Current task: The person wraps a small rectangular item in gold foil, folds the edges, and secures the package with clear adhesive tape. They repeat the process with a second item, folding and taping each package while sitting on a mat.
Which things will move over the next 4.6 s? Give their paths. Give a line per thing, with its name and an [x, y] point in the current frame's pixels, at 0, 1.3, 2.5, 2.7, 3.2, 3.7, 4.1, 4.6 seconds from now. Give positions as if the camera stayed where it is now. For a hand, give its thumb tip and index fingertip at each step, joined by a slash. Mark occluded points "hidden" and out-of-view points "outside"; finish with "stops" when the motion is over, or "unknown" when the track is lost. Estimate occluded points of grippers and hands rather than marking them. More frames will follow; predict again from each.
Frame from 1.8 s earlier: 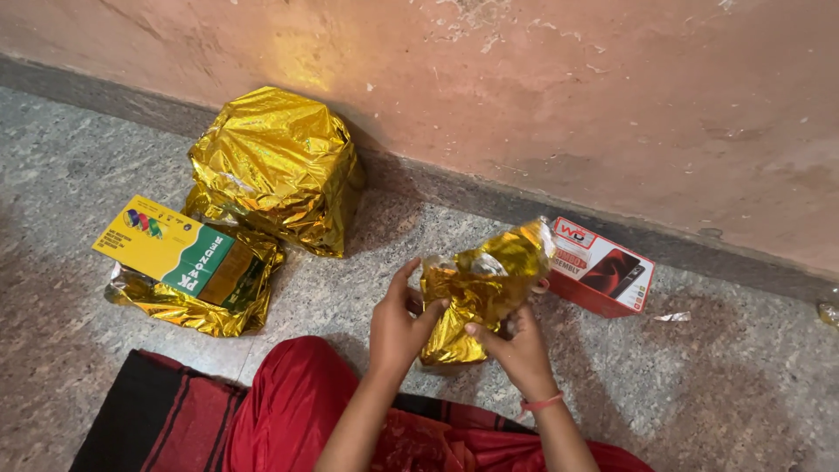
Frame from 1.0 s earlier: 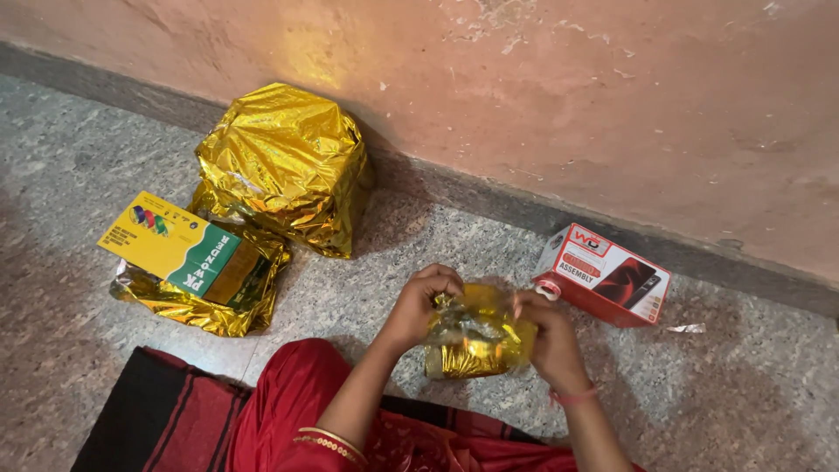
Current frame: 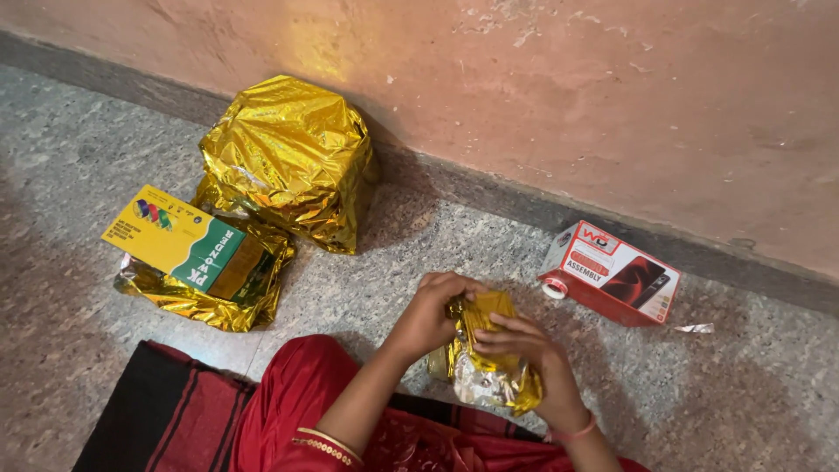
small box wrapped in gold foil: [485, 347] [473, 338] [475, 316] [469, 298] [470, 332] [467, 338] [500, 328] [491, 324]
left hand: [450, 319]/[480, 294] [444, 353]/[454, 343] [448, 354]/[477, 290] [446, 327]/[469, 271] [420, 354]/[422, 269] [463, 368]/[429, 291] [449, 337]/[449, 317] [418, 314]/[413, 290]
right hand: [487, 367]/[479, 350] [469, 374]/[483, 332] [477, 360]/[467, 341] [494, 335]/[467, 323] [468, 354]/[497, 302] [462, 370]/[492, 309] [509, 345]/[528, 318] [534, 329]/[537, 307]

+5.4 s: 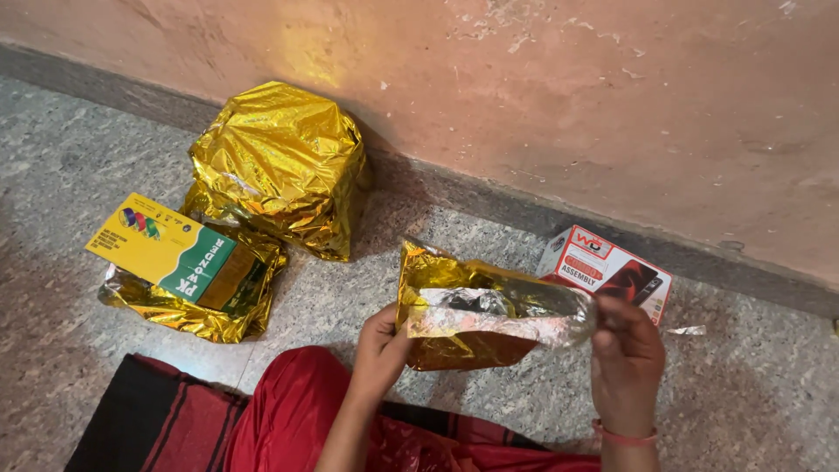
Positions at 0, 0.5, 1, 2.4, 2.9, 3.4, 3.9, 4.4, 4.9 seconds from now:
small box wrapped in gold foil: [475, 315] [504, 320] [499, 315] [504, 319] [509, 326] [514, 327] [499, 326] [504, 323] [479, 326]
left hand: [414, 321]/[423, 327] [439, 336]/[415, 282] [436, 313]/[443, 316] [482, 350]/[459, 346] [465, 365]/[474, 347] [463, 356]/[456, 339] [465, 339]/[463, 334] [453, 396]/[404, 257] [432, 238]/[429, 219]
right hand: [600, 339]/[606, 315] [568, 348]/[568, 326] [572, 349]/[581, 327] [499, 319]/[523, 313] [522, 361]/[549, 341] [501, 347]/[512, 328] [490, 355]/[494, 335] [517, 342]/[518, 327] [483, 333]/[505, 308]

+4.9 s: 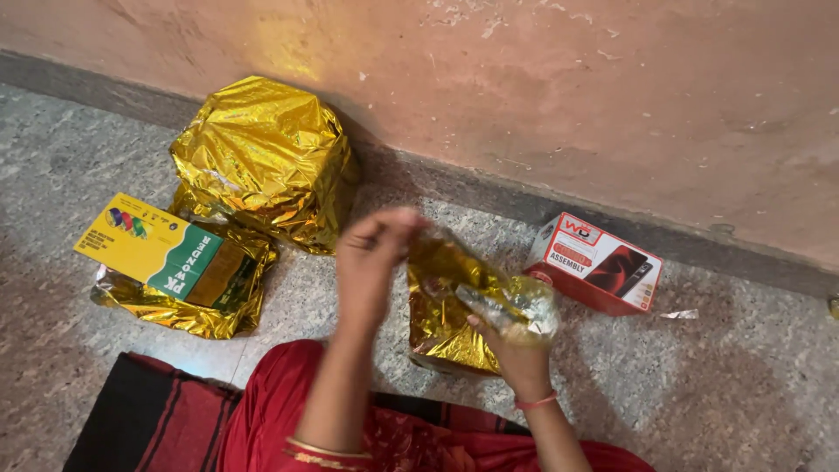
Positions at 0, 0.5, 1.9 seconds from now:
small box wrapped in gold foil: [465, 312] [476, 302] [464, 335]
left hand: [414, 225]/[413, 207] [459, 319]/[461, 306] [457, 371]/[466, 343]
right hand: [471, 320]/[493, 294] [474, 317]/[481, 296] [486, 368]/[486, 358]

